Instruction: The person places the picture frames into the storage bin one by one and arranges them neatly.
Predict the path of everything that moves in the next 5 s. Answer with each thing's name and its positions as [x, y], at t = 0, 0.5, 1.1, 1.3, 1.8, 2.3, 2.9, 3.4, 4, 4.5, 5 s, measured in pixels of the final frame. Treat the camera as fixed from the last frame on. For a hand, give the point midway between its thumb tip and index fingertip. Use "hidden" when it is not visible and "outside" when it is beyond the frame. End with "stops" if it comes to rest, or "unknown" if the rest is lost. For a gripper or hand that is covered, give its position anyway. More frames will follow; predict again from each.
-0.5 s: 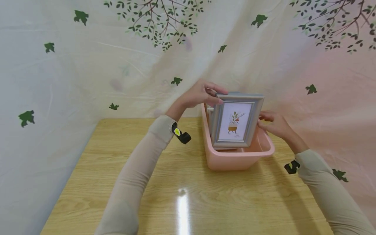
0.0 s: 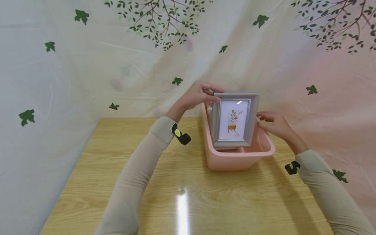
silver picture frame with plant print: [234, 120] [228, 113] [230, 123] [229, 125] [228, 131] stops
left hand: [222, 96] [216, 93] [220, 103] [220, 106] [220, 113] [219, 116] stops

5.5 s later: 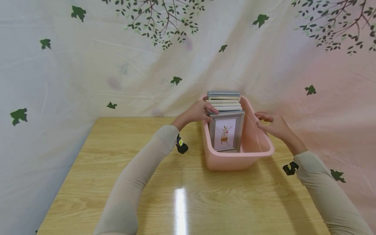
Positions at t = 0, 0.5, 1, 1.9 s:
left hand: [216, 118] [216, 118] [215, 115] [202, 117]

